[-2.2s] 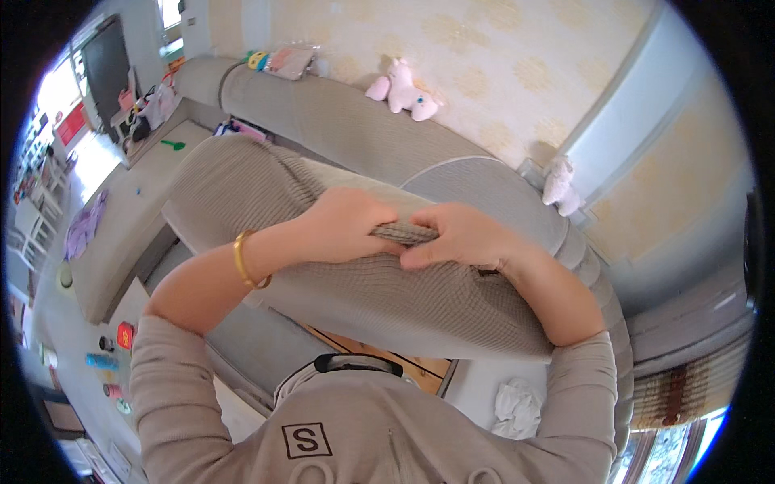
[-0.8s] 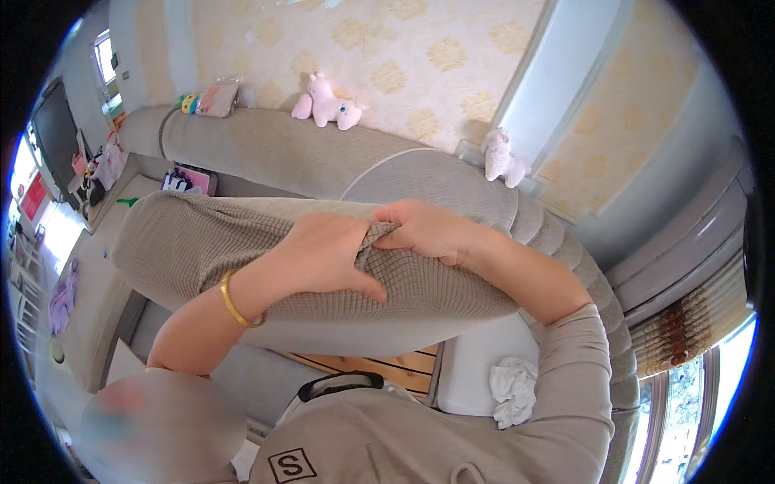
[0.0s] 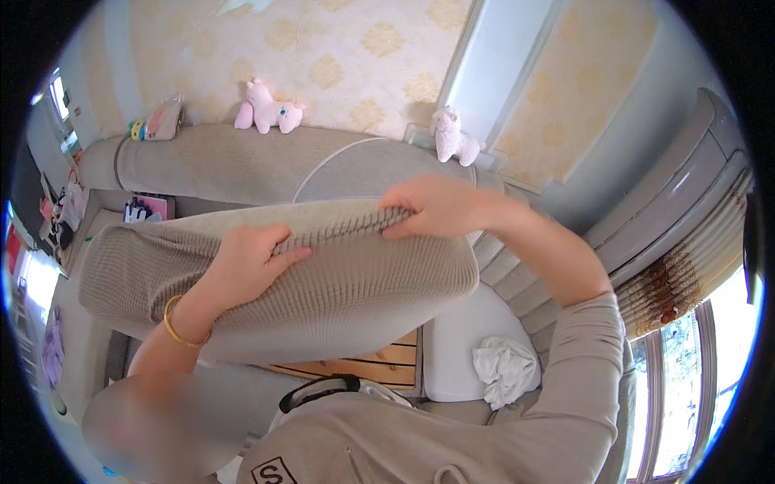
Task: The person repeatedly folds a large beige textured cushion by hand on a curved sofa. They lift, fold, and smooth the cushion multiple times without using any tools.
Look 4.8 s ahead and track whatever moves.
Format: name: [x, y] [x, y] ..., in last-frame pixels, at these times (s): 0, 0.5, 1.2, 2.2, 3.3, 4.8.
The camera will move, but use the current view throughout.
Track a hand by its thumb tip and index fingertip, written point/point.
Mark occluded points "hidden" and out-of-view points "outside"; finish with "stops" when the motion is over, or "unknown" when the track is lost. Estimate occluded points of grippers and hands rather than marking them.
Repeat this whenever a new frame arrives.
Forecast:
large beige cushion with textured cover: [285, 278] [277, 280] [308, 273] [299, 277] stops
left hand: [304, 258]/[284, 250] [294, 231]/[279, 217] [297, 213]/[277, 211] [285, 213]/[277, 215] [286, 205]/[285, 208] [289, 200]/[287, 203]
right hand: [388, 235]/[384, 225] [371, 208]/[382, 200] [374, 212]/[383, 221] [384, 211]/[382, 222] [471, 275]/[465, 283] [427, 279]/[422, 285]

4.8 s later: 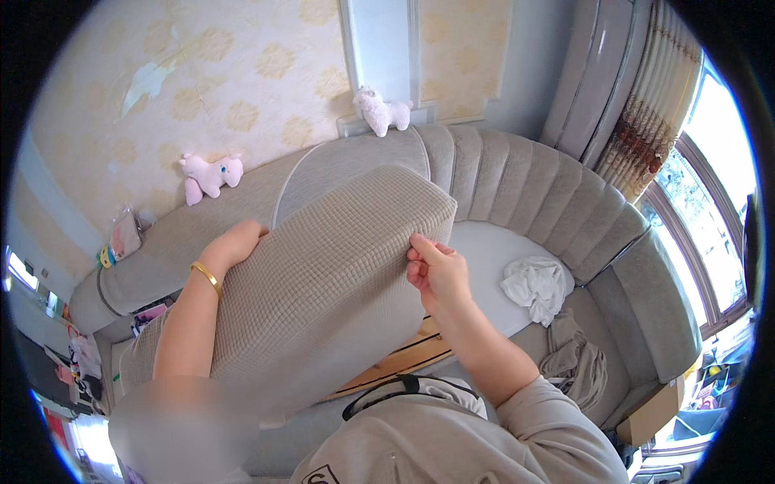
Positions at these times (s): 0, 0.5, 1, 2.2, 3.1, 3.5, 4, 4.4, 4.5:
large beige cushion with textured cover: [309, 296] [307, 300] [298, 303] [299, 322] [303, 309] [293, 312] [281, 323] stops
left hand: [267, 238]/[267, 242] [267, 237]/[265, 240] [268, 233]/[267, 238] [281, 232]/[268, 237] [277, 226]/[260, 235] [286, 226]/[276, 239] [293, 225]/[287, 237] stops
right hand: [416, 235]/[415, 243] [425, 221]/[420, 227] [381, 288]/[374, 289] [370, 286]/[375, 291] [344, 322]/[339, 325] [336, 327]/[333, 333] [337, 325]/[339, 331] [324, 326]/[332, 332] [318, 324]/[329, 330]

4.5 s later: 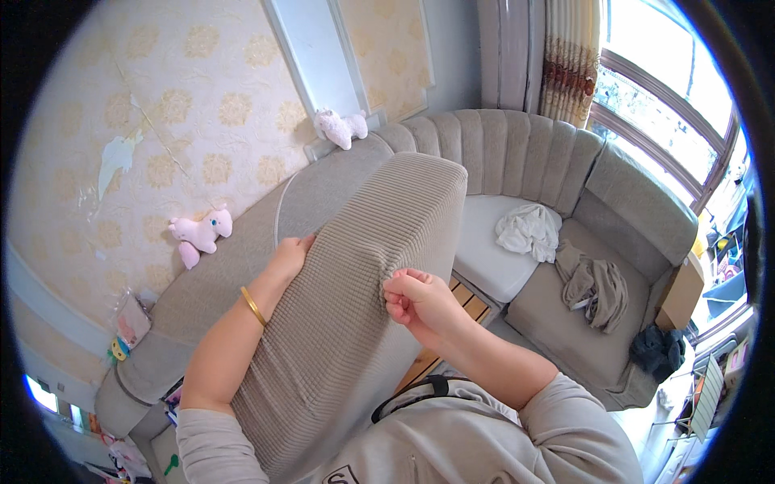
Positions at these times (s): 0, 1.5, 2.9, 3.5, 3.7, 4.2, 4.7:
large beige cushion with textured cover: [341, 315] [337, 311] [340, 317] [348, 314] [355, 310] [337, 328] [311, 343]
left hand: [312, 233]/[313, 251] [284, 268]/[288, 276] [282, 261]/[279, 268] [291, 270]/[285, 273] [292, 269]/[286, 273] [304, 273]/[300, 277] [249, 293]/[242, 296]
right hand: [387, 283]/[398, 285] [363, 333]/[365, 340] [412, 264]/[408, 267] [410, 269]/[414, 277] [416, 268]/[423, 275] [382, 247]/[381, 244] [277, 295]/[304, 274]

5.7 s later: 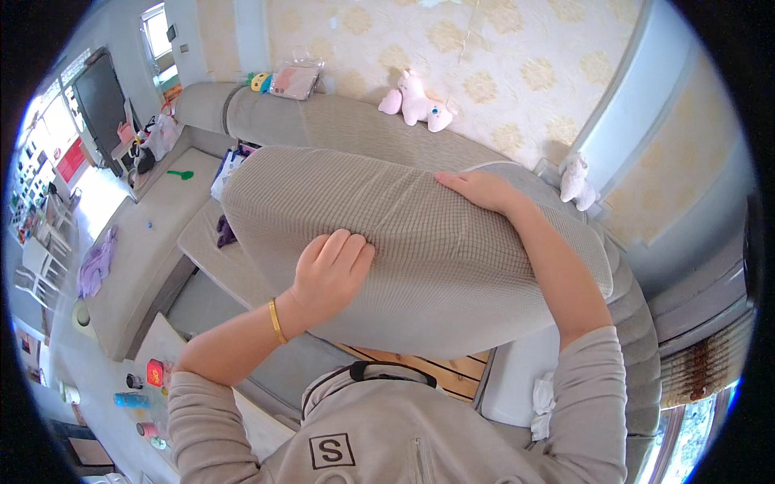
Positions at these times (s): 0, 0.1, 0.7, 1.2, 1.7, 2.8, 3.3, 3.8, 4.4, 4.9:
large beige cushion with textured cover: [406, 248] [406, 249] [414, 259] [405, 259] [369, 272] [344, 261] stops
left hand: [359, 264]/[365, 251] [358, 264]/[364, 253] [359, 257]/[360, 249] [357, 253]/[359, 250] [356, 300]/[348, 302] [349, 295]/[320, 271] [274, 295]/[266, 282] [271, 287]/[268, 273] [273, 290]/[272, 277] [276, 290]/[272, 279]
right hand: [439, 174]/[451, 191] [439, 174]/[451, 190] [438, 180]/[452, 195] [427, 191]/[440, 209] [356, 206]/[362, 216] [299, 201]/[308, 214] [309, 202]/[314, 217] stops

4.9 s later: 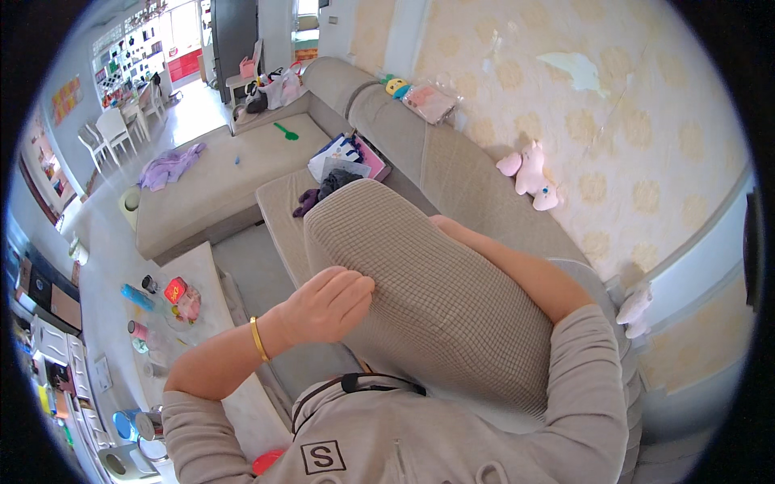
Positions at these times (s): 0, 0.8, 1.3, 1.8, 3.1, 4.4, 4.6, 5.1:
large beige cushion with textured cover: [426, 302] [424, 288] [409, 285] [414, 286] [408, 310] [450, 304] [449, 300] [458, 291]
left hand: [361, 301]/[364, 291] [377, 285]/[389, 271] [317, 257]/[328, 243] [327, 237]/[328, 228] [404, 227]/[390, 234] [407, 204]/[400, 206] [394, 168]/[398, 166] [392, 283]/[410, 269]

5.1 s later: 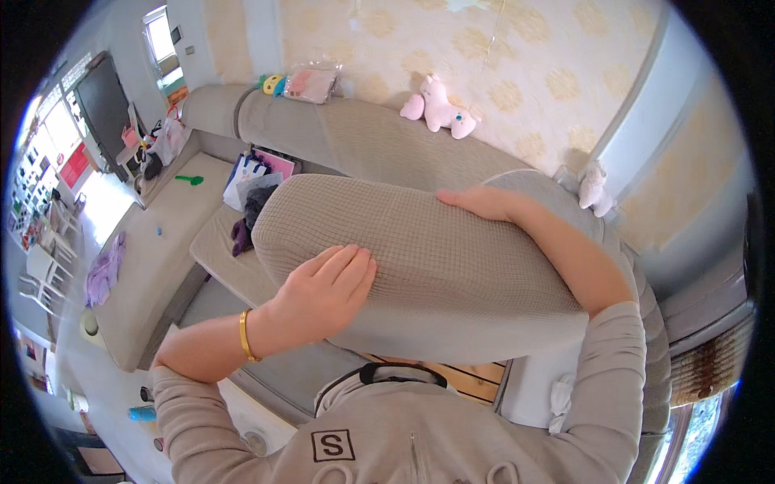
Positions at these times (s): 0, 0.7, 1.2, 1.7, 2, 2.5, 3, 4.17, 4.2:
large beige cushion with textured cover: [424, 260] [446, 266] [447, 264] [436, 263] [433, 270] [404, 275] [420, 269] [452, 281] [454, 282]
left hand: [356, 288]/[367, 267] [438, 302]/[456, 280] [456, 285]/[461, 276] [362, 286]/[364, 251] [409, 290]/[403, 254] [417, 294]/[409, 259] [475, 322]/[462, 257] [476, 316]/[480, 310] [478, 312]/[481, 307]
right hand: [438, 193]/[448, 214] [433, 192]/[440, 210] [434, 189]/[442, 205] [436, 190]/[442, 212] [434, 195]/[436, 221] [373, 227]/[372, 232] [401, 224]/[398, 232] [446, 230]/[440, 230] [446, 229]/[441, 229]

